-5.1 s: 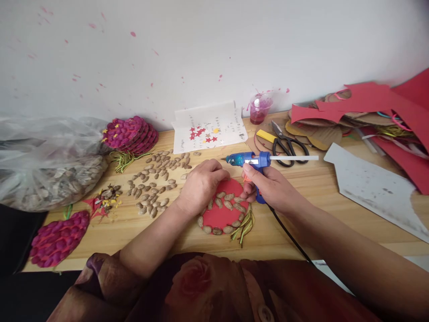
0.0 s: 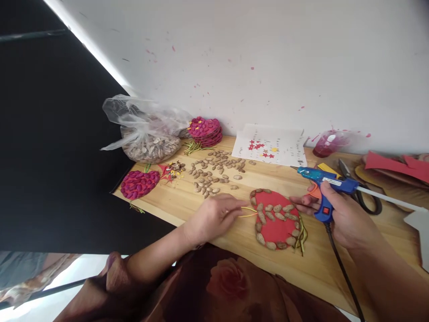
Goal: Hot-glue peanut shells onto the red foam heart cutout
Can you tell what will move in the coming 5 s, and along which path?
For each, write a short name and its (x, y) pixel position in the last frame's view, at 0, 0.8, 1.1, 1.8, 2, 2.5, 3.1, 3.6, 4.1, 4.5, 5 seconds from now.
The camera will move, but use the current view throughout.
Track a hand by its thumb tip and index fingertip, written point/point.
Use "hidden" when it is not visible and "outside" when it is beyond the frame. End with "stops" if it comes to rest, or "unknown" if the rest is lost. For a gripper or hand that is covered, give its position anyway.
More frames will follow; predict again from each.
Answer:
blue hot glue gun: (331, 183) (326, 182) (327, 182) (327, 182) (327, 182) (334, 181) (339, 195) (331, 199) (328, 199) stops
left hand: (241, 210)/(250, 204) (213, 180)/(214, 181) (216, 178)/(213, 181) (213, 177)/(215, 180) (215, 181)/(215, 183) (215, 179)/(216, 182) (269, 177)/(260, 181) (273, 180)/(264, 184) stops
right hand: (315, 178)/(311, 185) (315, 183)/(310, 193) (315, 182)/(311, 191) (315, 181)/(309, 193) (313, 181)/(308, 193) (325, 181)/(313, 192) (334, 200)/(308, 209) (323, 204)/(305, 215) (321, 206)/(302, 218) (316, 205)/(301, 218) (320, 204)/(303, 219)

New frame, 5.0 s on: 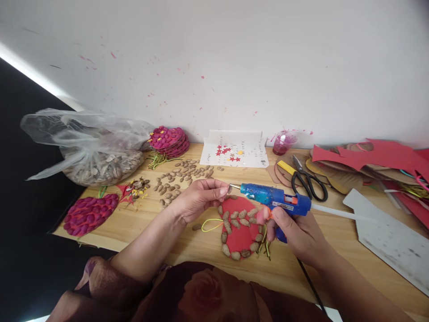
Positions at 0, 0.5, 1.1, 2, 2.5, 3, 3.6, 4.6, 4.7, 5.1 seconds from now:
blue hot glue gun: (280, 199) (279, 198) (280, 197) (279, 200) (275, 202) (276, 202) (276, 201) (278, 200) (283, 196) (280, 185)
left hand: (231, 191)/(227, 191) (230, 191)/(226, 192) (229, 190)/(225, 192) (226, 187)/(222, 187) (227, 186)/(223, 189) (227, 186)/(222, 191) (228, 187)/(222, 190) (227, 188)/(223, 190) (227, 188)/(223, 190) (231, 195)/(235, 198)
right hand: (272, 207)/(264, 223) (272, 207)/(263, 221) (271, 207)/(262, 221) (272, 209)/(264, 226) (270, 212)/(264, 226) (268, 211)/(265, 225) (269, 209)/(265, 225) (269, 208)/(265, 220) (274, 201)/(265, 211) (269, 186)/(267, 199)

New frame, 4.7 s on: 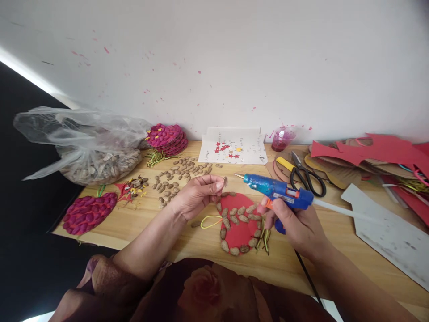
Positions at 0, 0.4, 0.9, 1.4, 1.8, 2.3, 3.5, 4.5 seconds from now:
blue hot glue gun: (282, 191) (279, 180) (274, 184) (272, 183) (272, 183) (271, 184) (271, 184) (280, 178)
left hand: (226, 185)/(222, 187) (230, 192)/(234, 194) (238, 194)/(237, 196) (239, 195)/(236, 198) (239, 195)/(238, 197) (237, 191)/(241, 192) (239, 192)/(243, 198) (231, 190)/(239, 187)
right hand: (272, 197)/(264, 207) (268, 182)/(265, 195) (257, 189)/(261, 198) (256, 189)/(261, 201) (256, 189)/(260, 198) (256, 189)/(260, 199) (257, 190)/(260, 198) (264, 183)/(268, 190)

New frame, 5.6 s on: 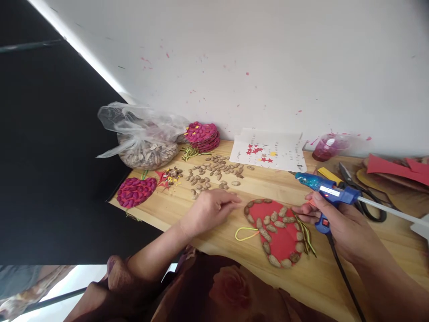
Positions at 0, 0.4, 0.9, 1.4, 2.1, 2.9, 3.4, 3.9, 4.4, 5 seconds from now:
left hand: (238, 204)/(242, 204) (190, 176)/(194, 172) (198, 181)/(203, 181) (207, 180)/(209, 179) (196, 160)/(196, 162) (220, 161)/(223, 162) (221, 160)/(222, 160) (224, 163)/(225, 165) (244, 186)/(242, 187) (237, 173)/(239, 177)

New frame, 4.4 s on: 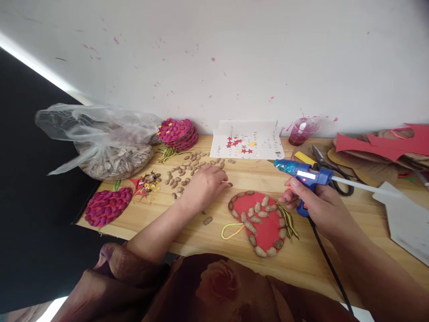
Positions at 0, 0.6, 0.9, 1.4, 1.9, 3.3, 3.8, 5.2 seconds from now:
blue hot glue gun: (307, 174) (307, 175) (307, 175) (308, 173) (306, 174) (307, 174) (308, 174) (332, 174)
peanut shell: hidden hidden hidden (263, 199) hidden hidden hidden (262, 176)
left hand: (226, 182)/(224, 182) (219, 169)/(221, 173) (227, 172)/(228, 175) (260, 192)/(259, 195) (252, 185)/(253, 187) (254, 183)/(246, 187) (257, 185)/(252, 190) (263, 180)/(258, 178)
right hand: (289, 179)/(288, 191) (290, 180)/(288, 190) (289, 179)/(290, 190) (289, 179)/(291, 189) (288, 180)/(292, 194) (286, 179)/(289, 189) (288, 179)/(290, 190) (313, 177)/(301, 186)

